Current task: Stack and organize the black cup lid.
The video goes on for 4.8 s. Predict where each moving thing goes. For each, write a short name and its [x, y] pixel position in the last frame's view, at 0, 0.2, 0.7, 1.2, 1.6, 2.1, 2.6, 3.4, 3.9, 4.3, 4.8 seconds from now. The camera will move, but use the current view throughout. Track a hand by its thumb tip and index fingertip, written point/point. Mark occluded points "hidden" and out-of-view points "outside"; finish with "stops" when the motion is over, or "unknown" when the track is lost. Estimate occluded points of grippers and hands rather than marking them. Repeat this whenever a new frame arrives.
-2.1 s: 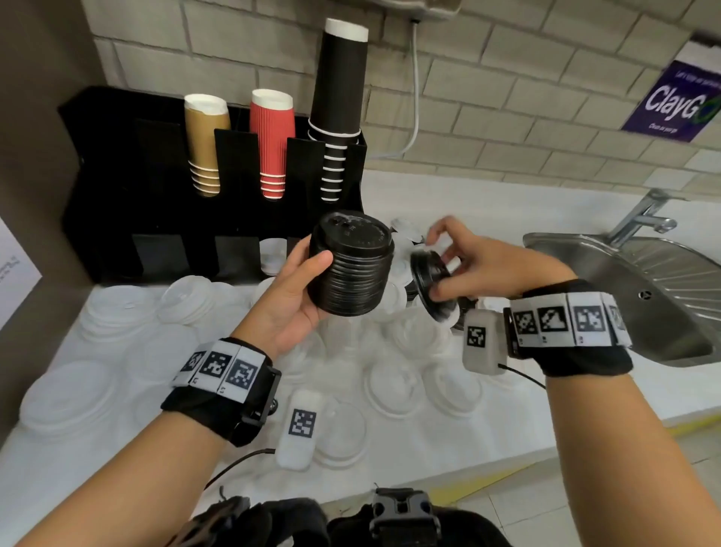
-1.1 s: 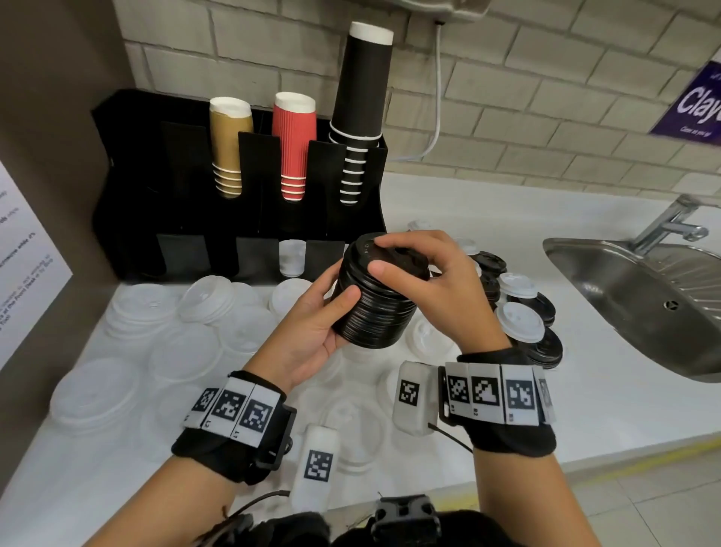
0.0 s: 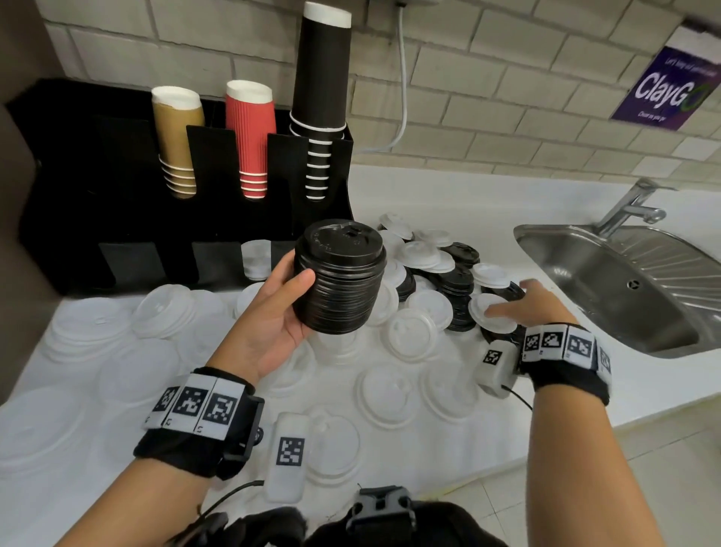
stack of black cup lids: [340, 280] [346, 279] [348, 279] [353, 287] [361, 297] [351, 294] [332, 285] [330, 286] [339, 288] [339, 291] [337, 283]
black cup lid: [344, 242] [349, 241] [353, 243] [359, 251] hidden hidden hidden hidden hidden hidden hidden
black cup lid: [504, 335] [500, 321] [490, 288] [481, 255] [380, 255] [363, 266] [335, 253] [338, 255] [345, 257] hidden hidden
black cup lid: hidden hidden hidden hidden hidden hidden hidden [446, 293] [400, 226] [351, 249] [349, 241]
left hand: [320, 272]/[324, 245] [323, 270]/[330, 242] [319, 272]/[331, 246] [339, 284]/[338, 250] [339, 299]/[344, 259] [326, 291]/[329, 253] [305, 288]/[309, 253] [302, 286]/[306, 254] [313, 285]/[316, 254] [326, 289]/[323, 255] [310, 282]/[315, 252]
right hand: [486, 309]/[516, 292] [489, 339]/[515, 297] [510, 335]/[518, 299] [462, 259]/[488, 223] [388, 248]/[368, 218] [360, 278]/[349, 233] [460, 307]/[469, 290] [437, 301]/[426, 274] [404, 231]/[399, 193] [359, 244]/[346, 230] [348, 264]/[346, 244]

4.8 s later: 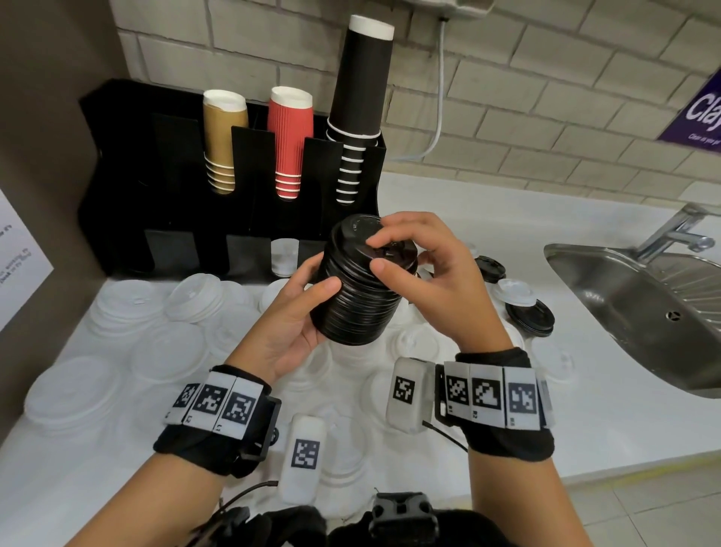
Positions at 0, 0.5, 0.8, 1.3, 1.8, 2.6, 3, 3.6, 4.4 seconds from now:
stack of black cup lids: [360, 284] [347, 275] [336, 265] [327, 267] [326, 268] [333, 275] [333, 275] [340, 285] [347, 296]
black cup lid: [375, 242] [352, 236] [341, 227] [333, 232] [332, 232] [339, 241] [338, 240] [333, 249] hidden
black cup lid: hidden hidden hidden hidden hidden [421, 276] [412, 256] [384, 234] [360, 255]
left hand: [335, 280]/[341, 252] [327, 270]/[329, 246] [311, 268]/[316, 240] [312, 269]/[309, 241] [310, 273]/[308, 239] [318, 283]/[312, 247] [316, 284]/[313, 247] [325, 288]/[320, 252] [322, 299]/[325, 261]
right hand: [373, 265]/[372, 244] [455, 193]/[453, 184] [408, 272]/[413, 256] [392, 267]/[392, 254] [404, 305]/[389, 258] [421, 272]/[427, 239] [421, 254]/[427, 258] [409, 213]/[388, 208] [347, 270]/[344, 234]

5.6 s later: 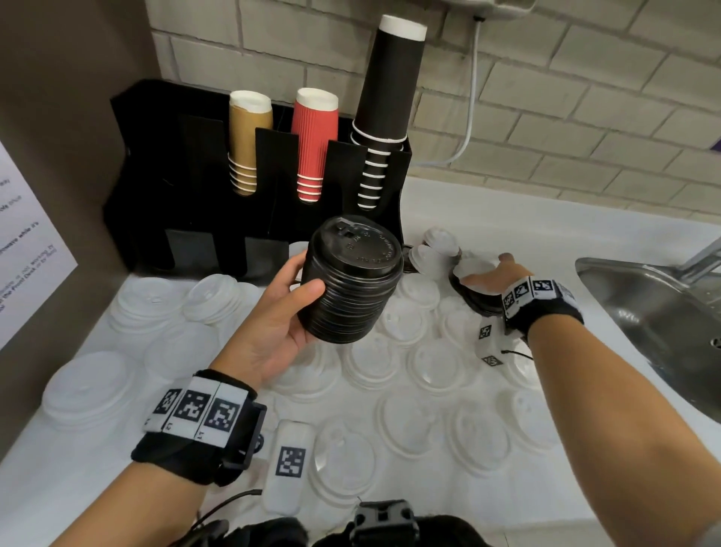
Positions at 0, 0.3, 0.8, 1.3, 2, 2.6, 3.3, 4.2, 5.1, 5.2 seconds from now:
stack of black cup lids: [350, 282] [345, 277] [347, 275] [338, 276] [344, 280] [348, 281] [323, 258] [314, 260] [346, 264] [345, 265]
black cup lid: [477, 295] [477, 295] [477, 295] [476, 286] [345, 238] [341, 235] [329, 215] [323, 219] hidden hidden
black cup lid: hidden hidden hidden hidden hidden hidden hidden [434, 216] [365, 223] [364, 224]
white cup lid: [473, 268] [469, 267] [415, 294] stops
left hand: [329, 289]/[330, 249] [327, 285]/[327, 247] [333, 283]/[328, 248] [313, 280]/[317, 246] [325, 287]/[322, 250] [329, 285]/[328, 249] [293, 262]/[298, 232] [289, 263]/[289, 235] [323, 269]/[321, 234] [322, 267]/[322, 237]
right hand: [459, 279]/[501, 258] [456, 283]/[476, 255] [427, 280]/[432, 257] [463, 283]/[473, 267] [360, 258]/[352, 213] [362, 269]/[347, 213] [415, 240]/[414, 232] [435, 204]/[435, 195] [368, 247]/[360, 211] [359, 251]/[357, 212]

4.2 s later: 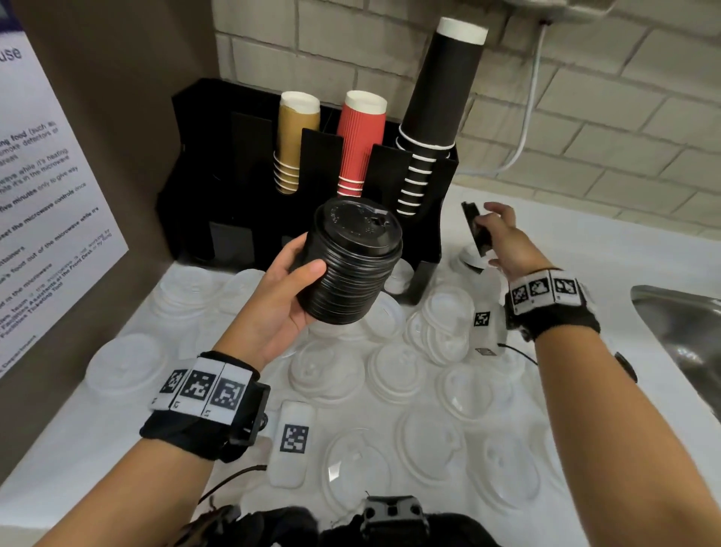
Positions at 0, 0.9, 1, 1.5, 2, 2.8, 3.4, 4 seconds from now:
stack of black cup lids: [348, 264] [380, 271] [379, 273] [374, 264] [372, 265] [380, 270] [388, 290] [391, 289]
black cup lid: [477, 228] [404, 231] [403, 232] [389, 227] [389, 229] [396, 232] hidden hidden
black cup lid: hidden hidden hidden [523, 300] [509, 300] [480, 238] [418, 251] [414, 253]
left hand: [322, 265]/[325, 237] [356, 274]/[358, 238] [356, 273]/[358, 241] [342, 268]/[348, 238] [342, 268]/[348, 237] [349, 272]/[352, 243] [364, 298]/[368, 257] [364, 296]/[365, 260]
right hand: [478, 215]/[479, 206] [405, 256]/[400, 218] [395, 260]/[397, 220] [532, 230]/[526, 214] [499, 285]/[512, 288] [482, 234]/[487, 206] [412, 268]/[401, 234] [437, 264]/[433, 221]

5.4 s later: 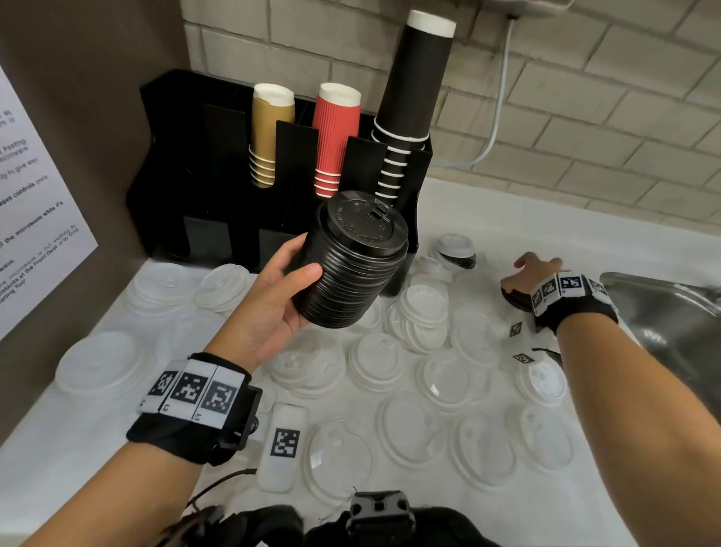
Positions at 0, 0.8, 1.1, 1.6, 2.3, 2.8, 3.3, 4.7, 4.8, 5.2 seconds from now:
stack of black cup lids: [350, 262] [365, 283] [368, 283] [373, 277] [373, 273] [372, 275] [368, 278] [352, 252] [339, 239] [320, 235]
black cup lid: [519, 295] [395, 241] [395, 240] [395, 237] [393, 233] [394, 235] [391, 238] hidden hidden hidden
black cup lid: [578, 366] [578, 366] [578, 366] hidden hidden [560, 344] [549, 286] [368, 208] [352, 194] [331, 186]
white cup lid: [552, 332] [552, 332] [552, 332] [546, 325] [544, 322] [516, 318] [516, 318] hidden hidden hidden
left hand: [317, 270]/[323, 237] [335, 289]/[341, 250] [339, 289]/[344, 253] [339, 286]/[344, 249] [342, 280]/[345, 247] [337, 282]/[343, 247] [335, 285]/[339, 249] [318, 261]/[323, 231] [305, 250]/[310, 222] [286, 247]/[290, 217]
right hand: [506, 285]/[520, 270] [396, 250]/[392, 213] [390, 260]/[380, 226] [498, 219]/[506, 194] [520, 327]/[555, 321] [549, 358]/[566, 352] [528, 276]/[546, 258] [462, 176]/[462, 165] [452, 213]/[452, 212] [437, 258]/[455, 229]

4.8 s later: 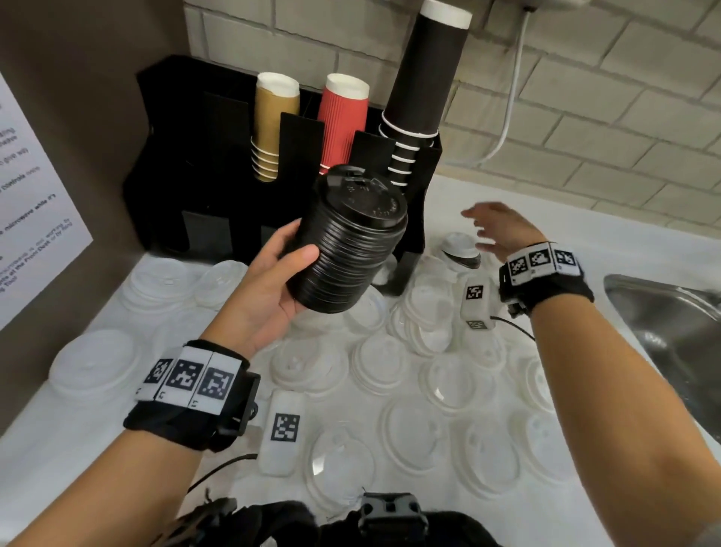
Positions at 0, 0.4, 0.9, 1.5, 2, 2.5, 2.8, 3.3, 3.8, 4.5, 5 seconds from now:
stack of black cup lids: [347, 240] [327, 235] [324, 236] [340, 243] [345, 263] [330, 267] [310, 256] [165, 154] [101, 133] [108, 132] [126, 145]
black cup lid: [366, 197] [344, 191] [343, 193] [358, 198] [347, 214] hidden hidden hidden hidden hidden hidden
black cup lid: [462, 257] [463, 260] [455, 253] [482, 205] [394, 222] [343, 214] [304, 198] [148, 72] [55, 24] [58, 20] [87, 43]
white cup lid: hidden hidden hidden hidden hidden hidden hidden hidden hidden [262, 314] [325, 315]
left hand: [311, 251]/[317, 221] [291, 247]/[295, 215] [290, 248]/[295, 218] [313, 251]/[310, 225] [324, 269]/[316, 238] [297, 277]/[302, 239] [277, 264]/[285, 233] [106, 163]/[140, 147] [5, 128]/[103, 127] [10, 124]/[100, 121] [57, 149]/[113, 141]
right hand: [461, 213]/[460, 212] [442, 257]/[461, 228] [441, 257]/[453, 231] [470, 193]/[503, 180] [390, 237]/[405, 197] [338, 232]/[333, 204] [302, 217]/[312, 190] [212, 359]/[194, 315] [75, 363]/[74, 338] [312, 347]/[279, 295] [161, 435]/[136, 381]

